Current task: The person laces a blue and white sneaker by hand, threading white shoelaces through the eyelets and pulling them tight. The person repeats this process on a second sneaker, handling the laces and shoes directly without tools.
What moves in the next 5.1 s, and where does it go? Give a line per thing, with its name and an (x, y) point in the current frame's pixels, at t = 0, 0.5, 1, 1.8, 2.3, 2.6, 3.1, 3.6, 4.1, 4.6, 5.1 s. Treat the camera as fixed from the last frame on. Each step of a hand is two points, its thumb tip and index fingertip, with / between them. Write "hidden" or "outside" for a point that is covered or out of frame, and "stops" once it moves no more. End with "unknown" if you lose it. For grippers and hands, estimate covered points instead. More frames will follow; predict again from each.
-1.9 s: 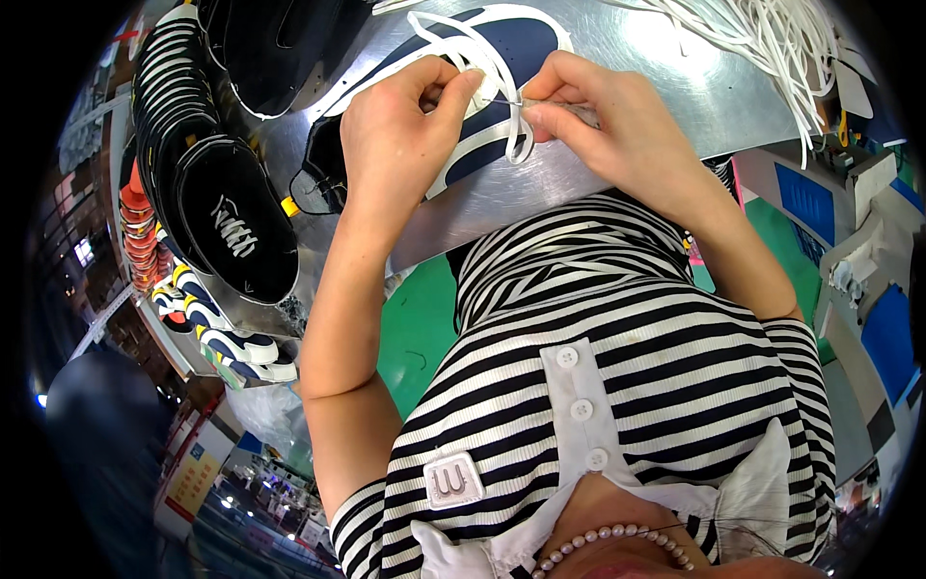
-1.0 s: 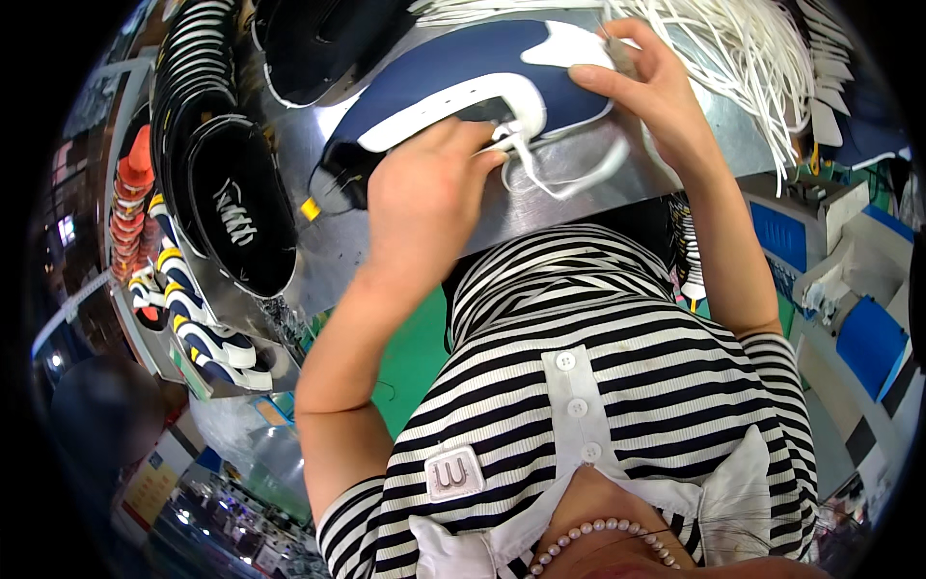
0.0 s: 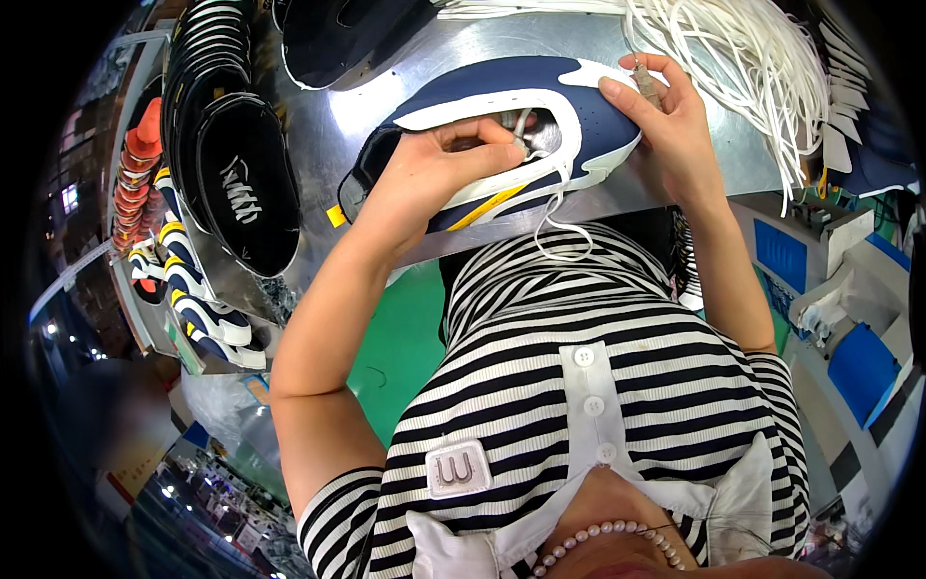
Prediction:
navy and white sneaker upper: (499, 133) (509, 108) (510, 95) (498, 92) (497, 102) (499, 102) (504, 101) (501, 117) (496, 102) (499, 104) (496, 113)
white shoelace: (553, 195) (539, 142) (569, 132) (553, 105) (554, 135) (558, 131) (556, 127) (564, 90) (542, 97) (542, 112) (528, 145)
small lacing hook tool: (647, 84) (660, 75) (656, 74) (604, 69) (570, 90) (598, 100) hidden hidden hidden (556, 135) (527, 120)
left hand: (520, 157)/(515, 161) (367, 117)/(359, 111) (493, 136)/(494, 120) (480, 98)/(459, 80) (524, 91)/(512, 87) (524, 96)/(515, 89) (517, 107)/(515, 109) (254, 206)/(267, 135) (515, 141)/(493, 122) (526, 145)/(505, 127) (526, 166)/(516, 157)
right hand: (604, 87)/(617, 66) (622, 69)/(628, 52) (636, 66)/(650, 58) (554, 75)/(553, 66) (545, 95)/(557, 68) (575, 94)/(577, 95) (569, 68)/(572, 68) (554, 42)/(562, 27) (580, 101)/(578, 80) (554, 139)/(561, 119) (530, 133)/(523, 122)

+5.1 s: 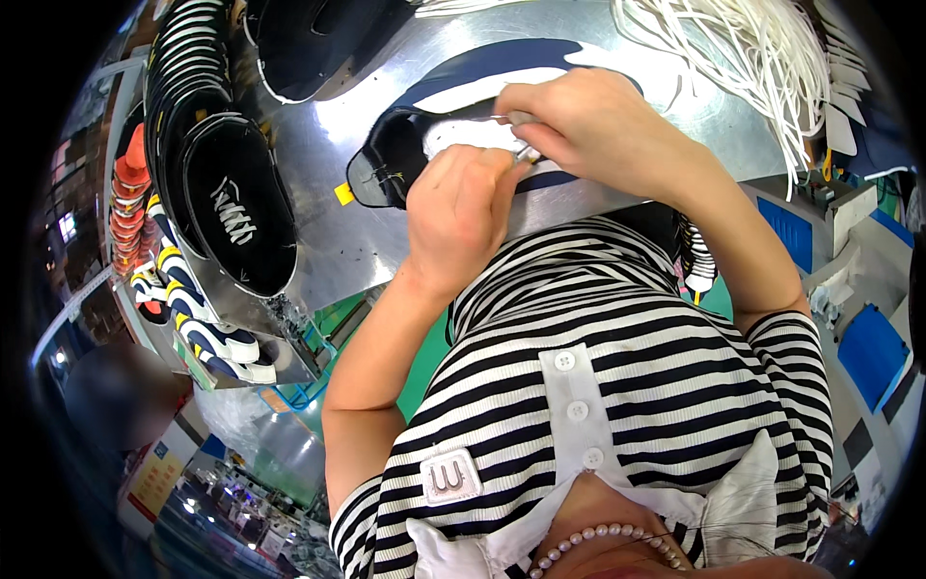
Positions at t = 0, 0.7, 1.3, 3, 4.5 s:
navy and white sneaker upper: (485, 113) (476, 142) (490, 143) (464, 45) (477, 83)
white shoelace: (521, 145) (527, 140) (521, 150) (527, 91) (532, 63)
small lacing hook tool: (518, 119) (533, 81) (560, 125) (692, 242) hidden
left hand: (521, 166)/(509, 159) (509, 130)/(449, 96) (495, 133)/(449, 99) (490, 89)/(470, 83) (523, 108)/(486, 101)
right hand: (523, 132)/(514, 120) (502, 102)/(495, 97) (541, 131)/(542, 101) (643, 270)/(622, 217) (577, 59)/(580, 44)

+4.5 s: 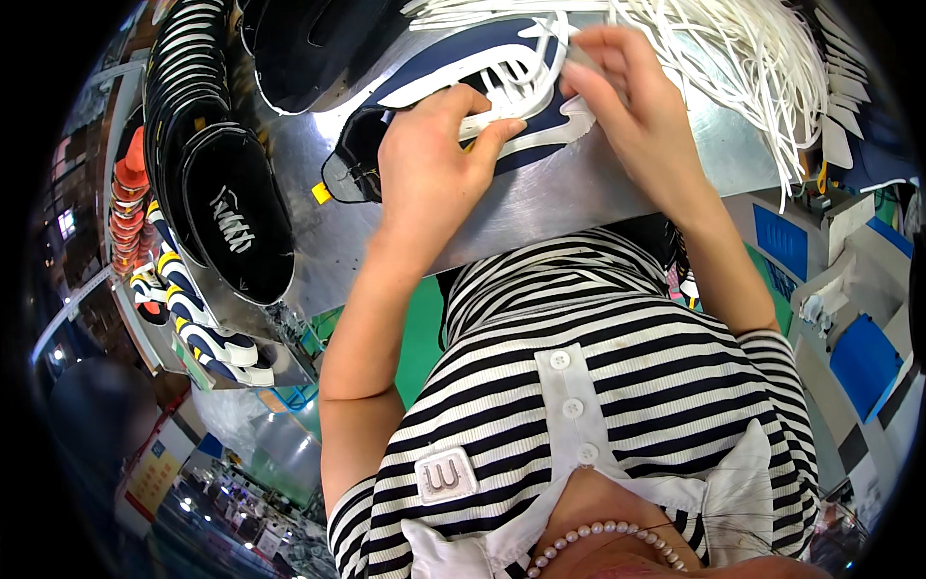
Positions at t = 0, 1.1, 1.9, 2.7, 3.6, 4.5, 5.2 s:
navy and white sneaker upper: (470, 98) (471, 117) (487, 120) (458, 145) (468, 142) (490, 144) (497, 115)
white shoelace: (524, 80) (524, 139) (542, 138) (498, 133) (487, 150) (524, 137) (523, 114)
small lacing hook tool: hidden (690, 110) hidden (518, 76) hidden (618, 81) (614, 148)
left hand: (515, 124)/(479, 116) (511, 154)/(500, 155) (510, 175)/(504, 162) (470, 110)/(437, 97) (461, 129)/(442, 102) (494, 142)/(462, 88) (485, 79)/(458, 57)
right hand: (569, 76)/(572, 60) (644, 108)/(638, 66) outside (488, 97)/(488, 89) (480, 117)/(479, 93) (569, 86)/(567, 63) (525, 215)/(511, 209)

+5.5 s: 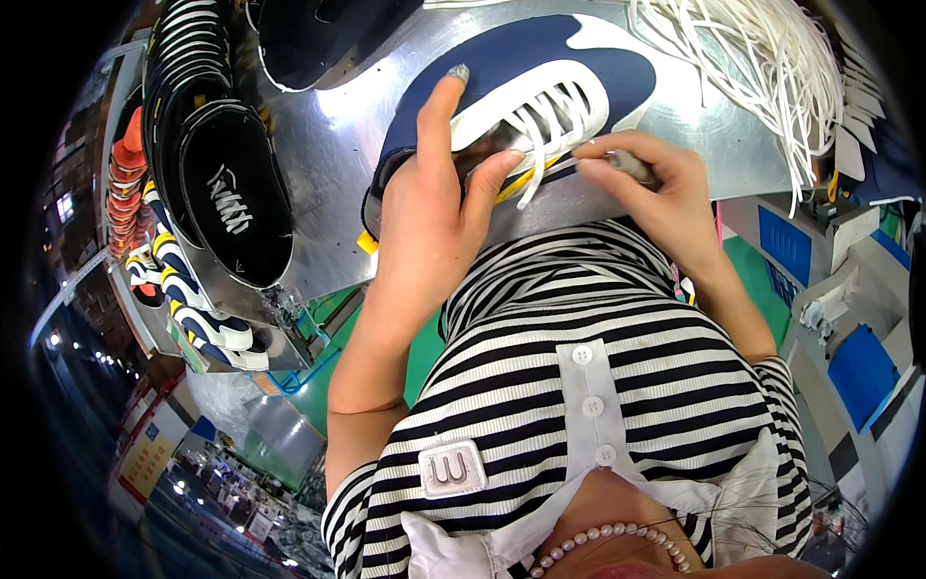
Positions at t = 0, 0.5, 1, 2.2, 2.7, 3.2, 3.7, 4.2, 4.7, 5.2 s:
navy and white sneaker upper: (506, 116) (481, 132) (483, 130) (497, 158) (496, 156) (437, 193) (242, 238) (240, 203) stops
white shoelace: (543, 127) (513, 114) (514, 115) (539, 149) (543, 147) (482, 149) (250, 243) (232, 210) stops
small lacing hook tool: (629, 166) (574, 131) (582, 178) (586, 88) (612, 101) (554, 77) outside outside outside (618, 111)
navy and white sneaker upper: (330, 32) (330, 32) (330, 32) (330, 32) (330, 32) (330, 32) (330, 32) (330, 32) (252, 29) (460, 114)
left hand: (510, 145)/(462, 79) (502, 153)/(478, 118) (507, 162)/(478, 140) (507, 158)/(496, 163) (478, 128)/(467, 138) (384, 247)/(412, 192) (264, 131)/(237, 155) (338, 86)/(287, 66) (280, 41)/(287, 27) (416, 200)/(400, 178)
right hand: (575, 170)/(572, 154) (522, 141)/(525, 133) (550, 172)/(563, 157) (560, 96)/(565, 87) (592, 106)/(590, 97) (528, 90)/(526, 85) outside outside unknown

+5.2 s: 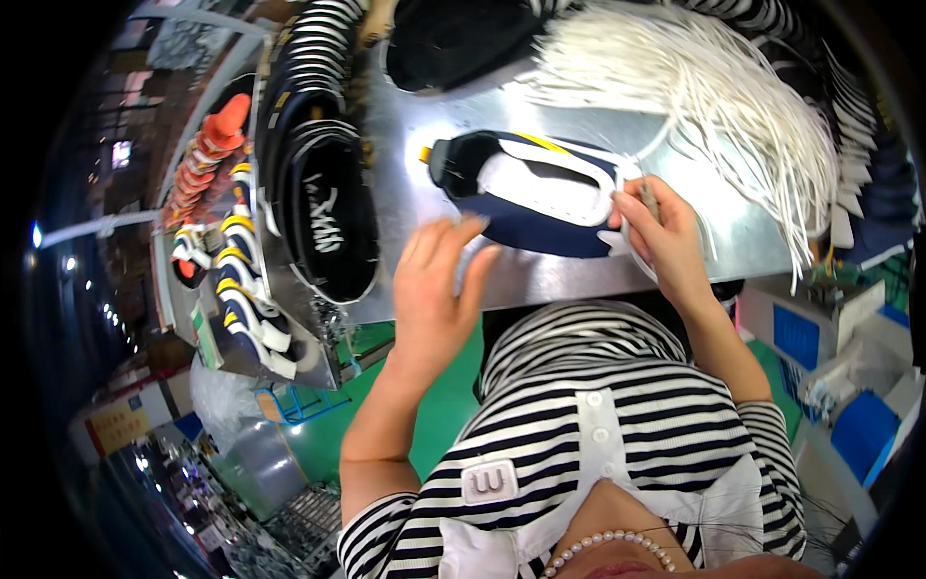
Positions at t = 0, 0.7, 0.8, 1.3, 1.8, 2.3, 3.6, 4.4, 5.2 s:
small lacing hook tool: (648, 203) (632, 188) (626, 205) (619, 212) (636, 173) (650, 138) (621, 179) (630, 194) hidden
navy and white sneaker upper: (538, 191) (549, 176) (544, 182) (534, 194) (523, 219) (527, 186) (531, 186) (522, 190) (525, 189)
white shoelace: (637, 166) (600, 169) (588, 190) (591, 214) (594, 226) (619, 235) (589, 208) (580, 195) (569, 166)
left hand: (495, 249)/(486, 230) (563, 170)/(583, 170) (564, 181)/(580, 177) (564, 186)/(578, 184) (587, 211)/(585, 181) (542, 178)/(540, 179) (554, 208)/(548, 194) (570, 185)/(552, 184) (560, 200)/(560, 183)
right hand: (615, 197)/(612, 200) (602, 193)/(596, 201) (595, 200)/(591, 211) (606, 209)/(605, 198) (595, 186)/(602, 165) (611, 155)/(619, 133) (592, 193)/(588, 181) (603, 184)/(609, 179) (582, 200)/(595, 185)

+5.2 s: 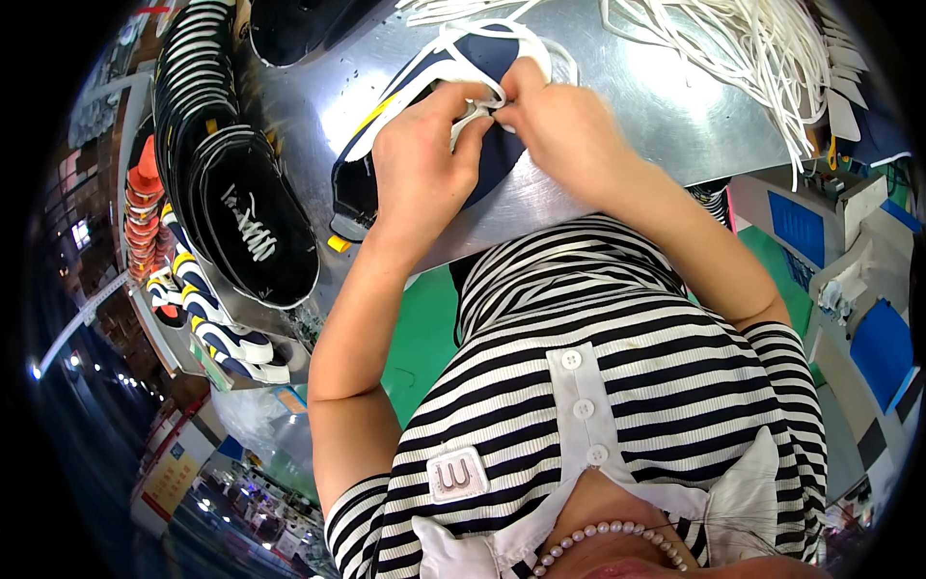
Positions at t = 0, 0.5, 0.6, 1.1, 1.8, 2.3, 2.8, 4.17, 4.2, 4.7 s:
small lacing hook tool: hidden hidden hidden (618, 46) (623, 71) (715, 66) (685, 48) (627, 88) stops
navy and white sneaker upper: (434, 123) (448, 133) (460, 137) (458, 106) (474, 113) (544, 83) (535, 78) (531, 102) (531, 102) (490, 91)
white shoelace: (485, 80) (514, 80) (530, 107) (536, 164) (534, 158) (377, 97) (495, 33) (591, 92) (591, 98) (566, 118)
left hand: (483, 123)/(478, 102) (506, 141)/(511, 116) (501, 159)/(512, 135) (495, 116)/(504, 130) (463, 101)/(456, 96) (184, 227)/(184, 227) (391, 16)/(444, 26) (580, 44)/(580, 39) (578, 45)/(576, 39) (513, 111)/(496, 105)
right hand: (514, 115)/(526, 93) (519, 126)/(532, 100) (562, 141)/(568, 110) (558, 75)/(583, 23) (574, 79)/(588, 54) (677, 61)/(678, 51) (644, 32)/(652, 32) (584, 96)/(576, 87) (589, 91)/(580, 82) (580, 79)/(577, 75)

